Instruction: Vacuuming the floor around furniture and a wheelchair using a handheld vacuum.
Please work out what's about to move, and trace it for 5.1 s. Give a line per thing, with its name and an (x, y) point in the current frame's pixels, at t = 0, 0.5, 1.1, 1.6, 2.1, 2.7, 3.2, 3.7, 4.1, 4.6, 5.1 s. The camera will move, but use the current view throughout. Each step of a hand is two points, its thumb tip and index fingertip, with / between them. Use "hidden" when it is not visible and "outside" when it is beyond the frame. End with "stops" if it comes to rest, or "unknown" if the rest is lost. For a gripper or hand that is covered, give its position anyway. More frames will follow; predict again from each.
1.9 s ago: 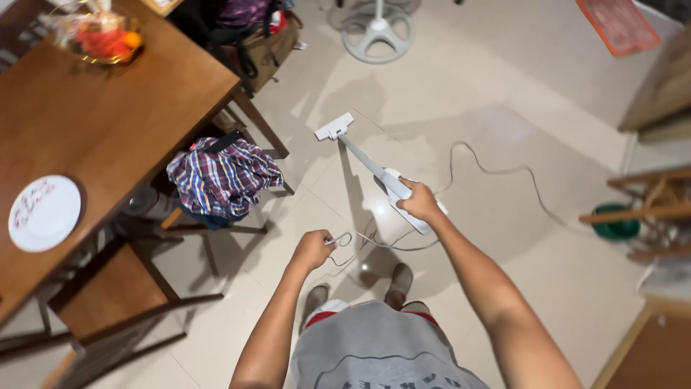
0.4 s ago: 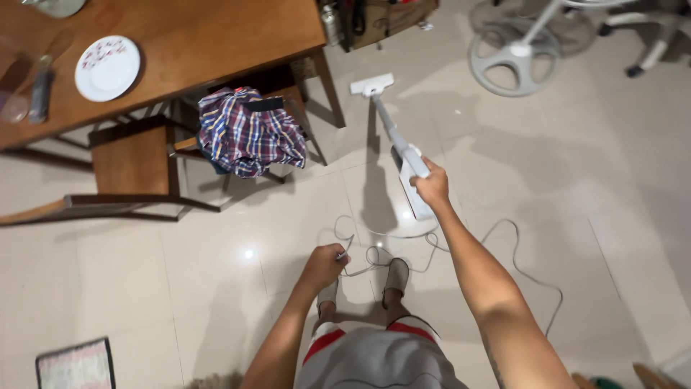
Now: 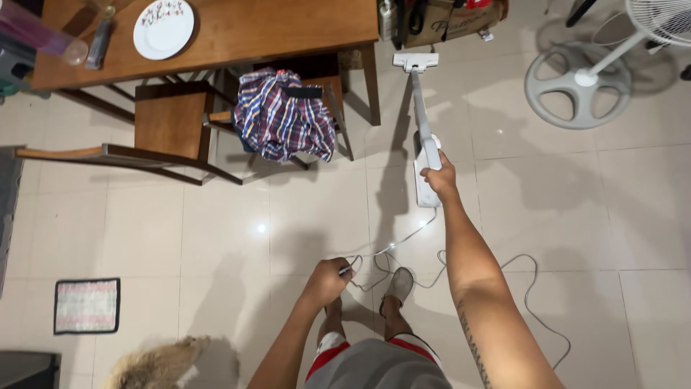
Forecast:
white stick vacuum cleaner: (425, 149) (423, 247) (404, 304) (386, 276) (399, 283) (439, 226) (425, 145) (417, 148) (439, 214) (474, 302) (439, 302)
grey vacuum power cord: (356, 261) (369, 255) (361, 264) (362, 255) (368, 258) (373, 240) (379, 222) (368, 202) (382, 216) (397, 244) (362, 250)
left hand: (353, 272)/(349, 270) (350, 279)/(344, 274) (323, 295)/(321, 288) (323, 291)/(322, 282) (339, 286)/(335, 279) (362, 260)/(357, 255) (368, 212)/(366, 209) (355, 194)/(352, 190) (369, 223)/(366, 217) (389, 276)/(386, 268) (390, 296)/(385, 262)
right hand: (424, 172)/(439, 151) (435, 297)/(448, 262) (431, 356)/(437, 313) (394, 305)/(406, 270) (414, 307)/(430, 281) (453, 242)/(470, 218) (430, 162)/(442, 140) (421, 171)/(434, 150) (455, 233)/(468, 211) (479, 307)/(484, 283) (443, 352)/(439, 306)

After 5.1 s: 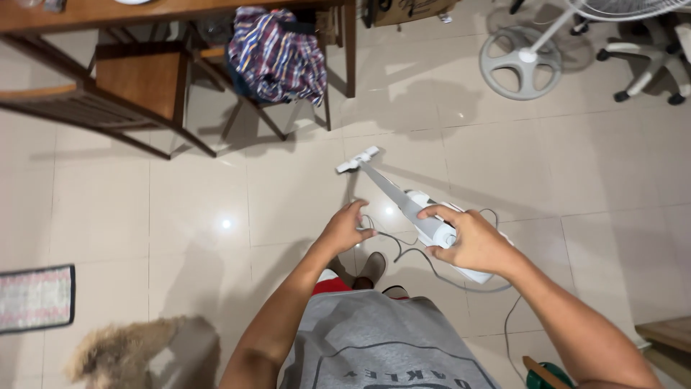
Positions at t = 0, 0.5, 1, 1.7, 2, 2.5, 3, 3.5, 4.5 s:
white stick vacuum cleaner: (421, 214) (287, 211) (290, 214) (300, 207) (296, 212) (301, 205) stops
wooden chair draped with plaid clothes: (276, 59) (276, 59) (276, 59) (276, 59) (276, 59) (276, 59) (251, 28) (265, 38) (283, 81)
left hand: (373, 234)/(366, 206) (286, 231)/(262, 197) (286, 221)/(276, 202) (303, 219)/(304, 215) (301, 222)/(301, 215) (294, 153)/(284, 147) (184, 20)/(184, 60) (202, 49)/(204, 55) (226, 107)/(231, 113)
right hand: (427, 254)/(421, 218) (296, 219)/(271, 198) (307, 215)/(289, 197) (363, 192)/(362, 189) (363, 196)/(362, 193) (326, 138)/(329, 138) (305, 4)/(305, 28) (316, 27)/(314, 32) (344, 89)/(344, 92)

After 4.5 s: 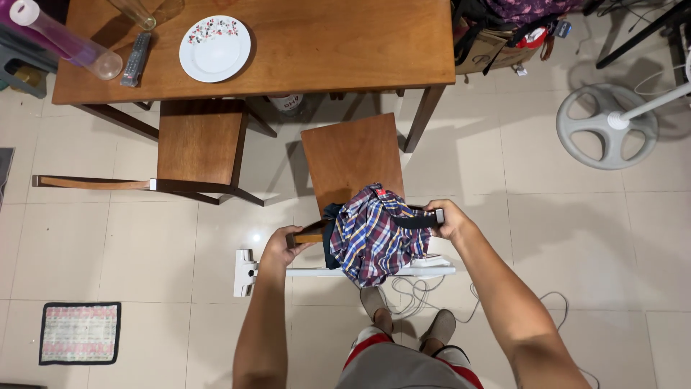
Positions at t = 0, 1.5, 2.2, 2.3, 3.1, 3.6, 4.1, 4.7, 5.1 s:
wooden chair draped with plaid clothes: (365, 211) (522, 176) (512, 158) (513, 157) (527, 115) stops
bare wooden slat-back chair: (197, 153) (197, 153) (197, 153) (197, 153) (197, 153) (197, 153) (220, 166) (198, 172) (176, 204)
left hand: (298, 227)/(301, 230) (511, 159)/(510, 163) (512, 132)/(509, 138) (510, 131)/(501, 139) (324, 265)/(326, 258) (204, 308)/(214, 300) (110, 252)/(127, 254) (55, 191)/(60, 199) (22, 224)/(16, 224)
right hand: (427, 206)/(426, 209) (652, 165)/(647, 167) (655, 133)/(634, 144) (656, 141)/(640, 145) (367, 234)/(362, 236) (269, 237)/(275, 249) (225, 200)/(235, 216) (220, 209)/(221, 213) (183, 254)/(185, 258)

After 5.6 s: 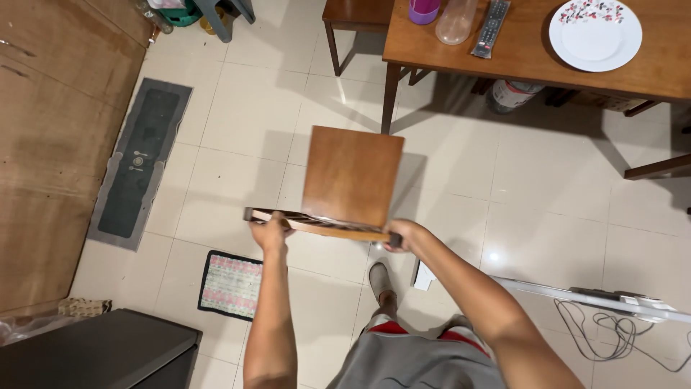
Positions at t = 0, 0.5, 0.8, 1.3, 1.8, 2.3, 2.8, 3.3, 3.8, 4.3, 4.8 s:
white stick vacuum cleaner: (572, 297) (572, 297) (572, 297) (572, 297) (572, 297) (572, 297) (572, 297) (589, 287) (650, 301) outside outside
grey vacuum power cord: (615, 333) (615, 333) (615, 333) (615, 333) (615, 333) (615, 333) (615, 333) (615, 333) (615, 333) (670, 338) (561, 326)
bare wooden slat-back chair: (348, 186) (331, 170) (326, 143) stops
left hand: (279, 212)/(261, 210) (309, 229)/(313, 233) (418, 261)/(420, 264) (628, 321)/(623, 319) outside outside outside outside outside outside outside
right hand: (382, 232)/(383, 234) (362, 211)/(359, 220) (417, 253)/(415, 254) (657, 330)/(644, 326) outside outside outside outside outside outside outside

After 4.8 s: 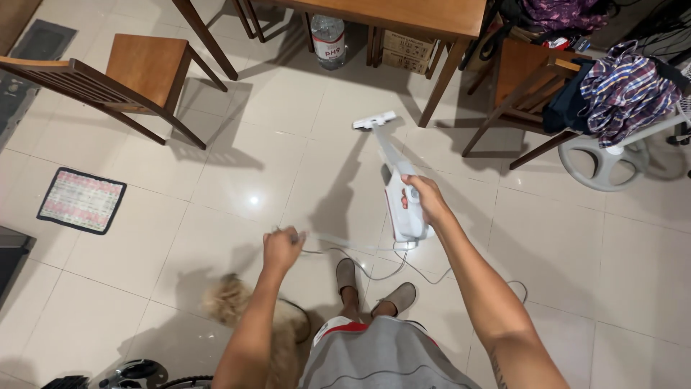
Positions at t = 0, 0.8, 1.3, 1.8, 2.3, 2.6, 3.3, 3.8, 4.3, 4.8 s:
white stick vacuum cleaner: (401, 194) (390, 209) (393, 167) (384, 124) (374, 121) (386, 128) (372, 137) (349, 118) (346, 133) (335, 187)
grey vacuum power cord: (313, 252) (326, 215) (318, 192) (313, 144) (310, 125) (292, 123) (266, 160) (254, 144) (229, 124) (225, 134)
left hand: (309, 236)/(297, 243) (327, 210)/(313, 214) (312, 189)/(303, 191) (309, 153)/(298, 159) (308, 131)/(298, 139) (290, 124)/(281, 129) (254, 165)/(254, 164) (253, 155)/(248, 156) (216, 127)/(217, 129) (217, 132)/(220, 131)
right hand: (405, 178)/(403, 184) (380, 221)/(385, 223) (385, 164)/(391, 164) (380, 109)/(382, 111) (382, 93)/(382, 94) (372, 113)/(374, 116) (348, 137)/(363, 122) (347, 99)/(347, 98) (318, 118)/(322, 118) (292, 150)/(298, 165)

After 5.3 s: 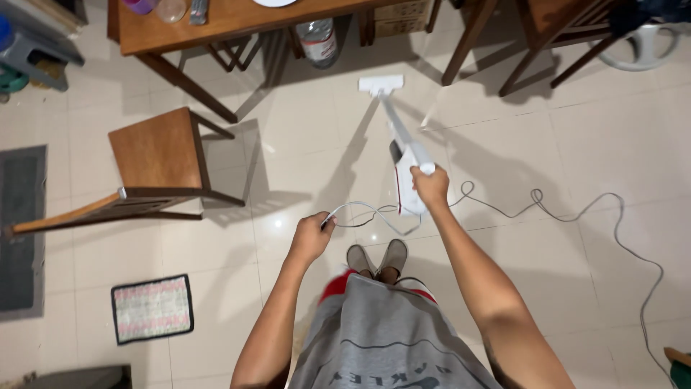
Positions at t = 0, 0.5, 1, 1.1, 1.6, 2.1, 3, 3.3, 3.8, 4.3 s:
white stick vacuum cleaner: (408, 162) (429, 166) (413, 235) (419, 234) (436, 183) (444, 198) (465, 153) (457, 139) (470, 169) (464, 204)
grey vacuum power cord: (342, 209) (341, 207) (337, 213) (341, 211) (347, 215) (350, 215) (385, 206) (381, 217) (320, 242) (275, 277)
left hand: (335, 219)/(332, 221) (336, 215)/(333, 215) (327, 220)/(326, 219) (331, 221)/(330, 220) (343, 228)/(340, 228) (347, 226)/(342, 228) (380, 213)/(375, 213) (371, 229)/(369, 219) (303, 244)/(305, 237) (243, 261)/(257, 267)
right hand: (413, 169)/(415, 174) (433, 151)/(447, 146) (431, 203)/(451, 195) (439, 200)/(459, 192) (449, 170)/(466, 161) (457, 157)/(473, 146) (466, 155)/(484, 141) (456, 152)/(473, 135) (474, 136)/(480, 116) (457, 185)/(462, 161)

